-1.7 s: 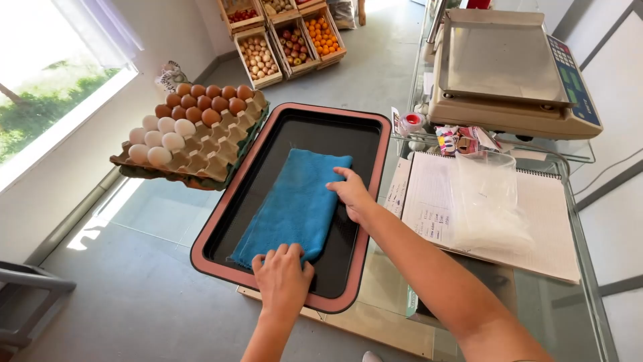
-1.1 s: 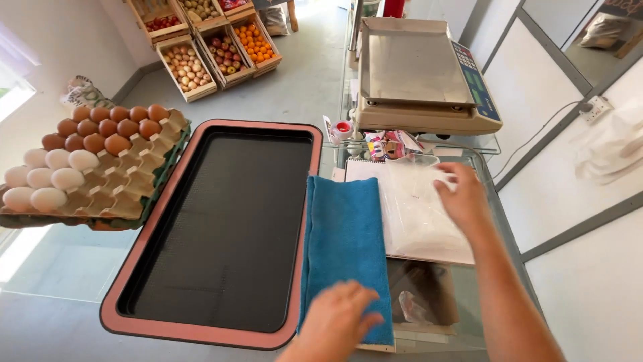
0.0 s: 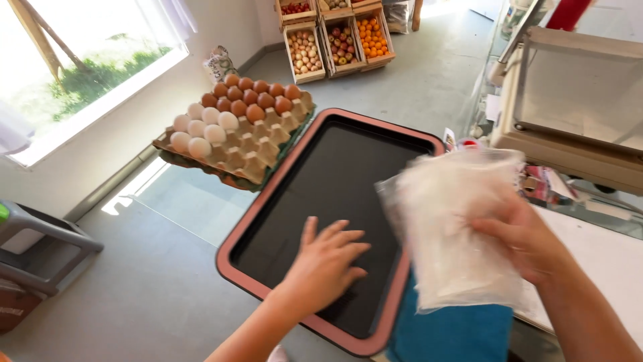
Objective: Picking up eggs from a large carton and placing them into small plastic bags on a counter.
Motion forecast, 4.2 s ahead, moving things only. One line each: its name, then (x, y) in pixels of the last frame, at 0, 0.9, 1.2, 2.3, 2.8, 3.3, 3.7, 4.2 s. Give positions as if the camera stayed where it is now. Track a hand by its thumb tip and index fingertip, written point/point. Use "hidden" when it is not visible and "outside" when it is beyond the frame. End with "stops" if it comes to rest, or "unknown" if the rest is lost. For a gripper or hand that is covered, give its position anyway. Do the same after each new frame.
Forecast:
stack of clear plastic bags: (457, 229) (265, 228) (244, 224) (222, 192) (289, 226) (315, 202) stops
small clear plastic bag: hidden hidden (258, 184) (169, 212) (223, 207) (273, 220) (266, 210) (251, 215)
left hand: (360, 273)/(367, 248) (249, 206)/(245, 207) (241, 175)/(238, 183) (139, 230)/(150, 223) (198, 200)/(189, 208) (255, 232)/(248, 223) (259, 231)/(267, 179) (256, 222)/(264, 188)
right hand: (470, 225)/(467, 185) (272, 208)/(271, 191) (262, 204)/(267, 194) (168, 217)/(175, 232) (255, 253)/(229, 242) (278, 239)/(276, 239) (267, 244)/(265, 222) (198, 153)/(181, 148)

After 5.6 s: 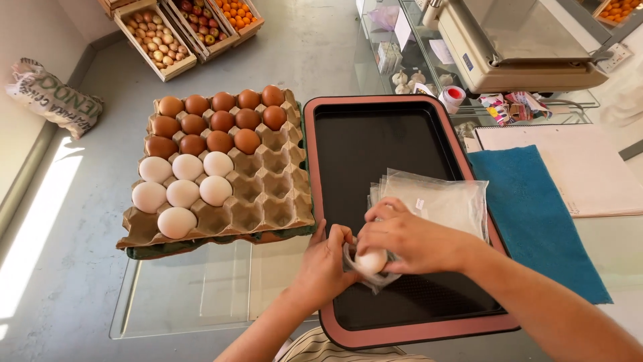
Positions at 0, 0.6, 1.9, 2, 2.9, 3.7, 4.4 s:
small clear plastic bag: (372, 267) (376, 263) (369, 264) (370, 263) (380, 261) (377, 254) (378, 263)
white egg: (371, 258) (359, 258) (354, 258) (354, 259) (362, 260) (362, 257) (363, 279)
white egg: (215, 190) (215, 190) (380, 254) (380, 255) (384, 261) (383, 250) (386, 268)
white egg: (218, 164) (218, 164) (218, 164) (218, 164) (218, 164) (346, 193) (381, 239)
left hand: (361, 275)/(346, 244) (363, 272)/(352, 229) (369, 282)/(359, 230) (368, 281)/(361, 232) (371, 278)/(365, 219) (375, 271)/(375, 243) (385, 258)/(372, 255)
right hand: (381, 267)/(365, 256) (322, 237)/(320, 233) (381, 273)/(380, 243) (382, 274)/(381, 247) (286, 190)/(279, 177) (349, 209)/(338, 186) (381, 258)/(376, 228)

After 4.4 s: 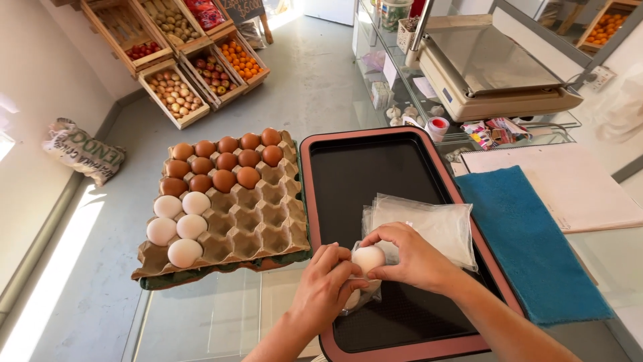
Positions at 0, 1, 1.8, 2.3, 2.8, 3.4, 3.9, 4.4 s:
small clear plastic bag: (364, 282) (359, 296) (368, 274) (365, 256) (356, 278) (367, 271) (357, 268) (356, 282)
white egg: (351, 298) (352, 315) (357, 290) (346, 252) (349, 293) (371, 282) (347, 281) (354, 295)
white egg: (370, 285) (376, 293) (385, 279) (385, 268) (360, 283) (367, 276) (371, 271) hidden
white egg: (368, 259) (357, 291) (366, 266) (364, 246) (363, 272) (363, 272) (357, 264) (361, 278)
left hand: (368, 275)/(357, 274) (374, 268)/(360, 267) (361, 273)/(350, 291) (356, 250)/(376, 235) (374, 257)/(352, 263) (352, 249)/(344, 259) (349, 248)/(340, 255) (354, 266)/(347, 266)
right hand: (368, 278)/(362, 249) (366, 270)/(366, 276) (377, 260)/(403, 264) (397, 280)/(400, 285) (365, 243)/(366, 246) (357, 237)/(361, 246) (355, 246)/(356, 251) (352, 262)/(357, 261)

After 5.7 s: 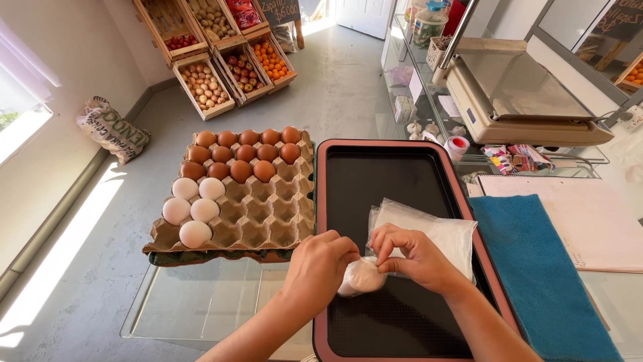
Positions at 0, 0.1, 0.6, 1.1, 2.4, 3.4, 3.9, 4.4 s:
small clear plastic bag: (362, 276) (365, 278) (361, 285) (364, 292) (356, 284) (352, 278) (399, 187) (427, 165)
white egg: (349, 285) (352, 281) (364, 297) (363, 298) (356, 294) (358, 292) (413, 198) (434, 173)
white egg: hidden hidden hidden hidden hidden hidden (401, 174) (428, 157)
white egg: (367, 276) (369, 280) (359, 279) (359, 282) (352, 281) (351, 278) (388, 186) (415, 164)
left hand: (353, 253)/(354, 257) (365, 254)/(362, 255) (368, 259)/(362, 258) (365, 260)/(365, 268) (354, 260)/(353, 265) (360, 294)/(351, 260) (404, 201)/(389, 170) (426, 174)/(413, 155)
right hand: (375, 269)/(382, 269) (370, 276)/(377, 273) (363, 254)/(374, 259) (363, 250)/(366, 255) (356, 268)/(361, 267) (360, 271)/(366, 272) (454, 273)/(453, 268) (447, 296)/(448, 299)

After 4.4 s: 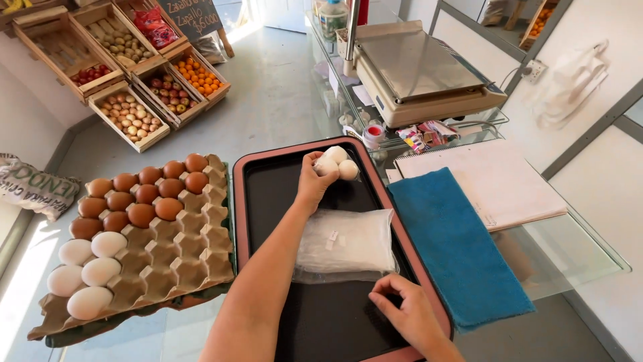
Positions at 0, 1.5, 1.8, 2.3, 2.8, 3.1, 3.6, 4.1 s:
small clear plastic bag: hidden (364, 250) (338, 269) (315, 338) (278, 360) outside (290, 305) (290, 311)
left hand: (338, 173)/(324, 156) (372, 221)/(367, 225) (349, 233)/(336, 234) (266, 327)/(285, 323) (240, 348)/outside outside (279, 352)/(274, 315) (287, 318)/(275, 278)
right hand: (371, 293)/(373, 296) (392, 280)/(392, 281) (351, 250)/(352, 231) (319, 261)/(331, 279) (306, 318)/(299, 344) outside/(322, 352) (330, 316)/(325, 318) (149, 314)/(141, 283)

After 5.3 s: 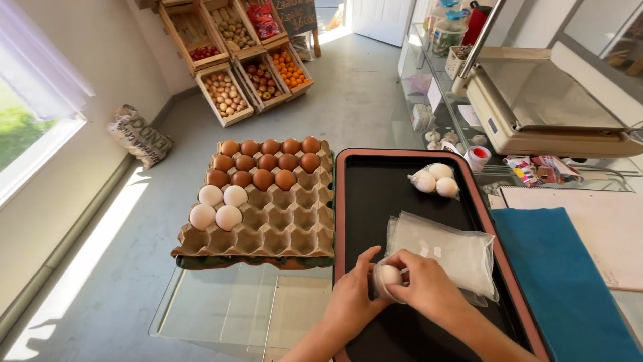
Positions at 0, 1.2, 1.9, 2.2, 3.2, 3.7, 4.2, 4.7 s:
white egg: (390, 275) hidden (378, 288) (376, 290) (378, 285) (379, 283) (378, 291) (376, 302)
white egg: (228, 217) (224, 207) (401, 283) (399, 287) (398, 285) (398, 284) (399, 287) (401, 291)
white egg: (235, 196) (235, 196) (235, 196) (235, 196) (227, 193) (408, 269) (392, 276) (390, 280)
left hand: (392, 299)/(377, 249) (380, 298)/(370, 264) (390, 302)/(380, 256) (388, 308)/(381, 257) (384, 301)/(371, 278) (396, 296)/(379, 263) (391, 291)/(383, 262) (383, 257)/(370, 268)
right hand: (391, 289)/(387, 271) (219, 223)/(225, 196) (404, 304)/(401, 272) (422, 281)/(415, 269) (230, 194)/(227, 182) (411, 287)/(405, 260) (400, 304)/(389, 264) (415, 274)/(423, 273)

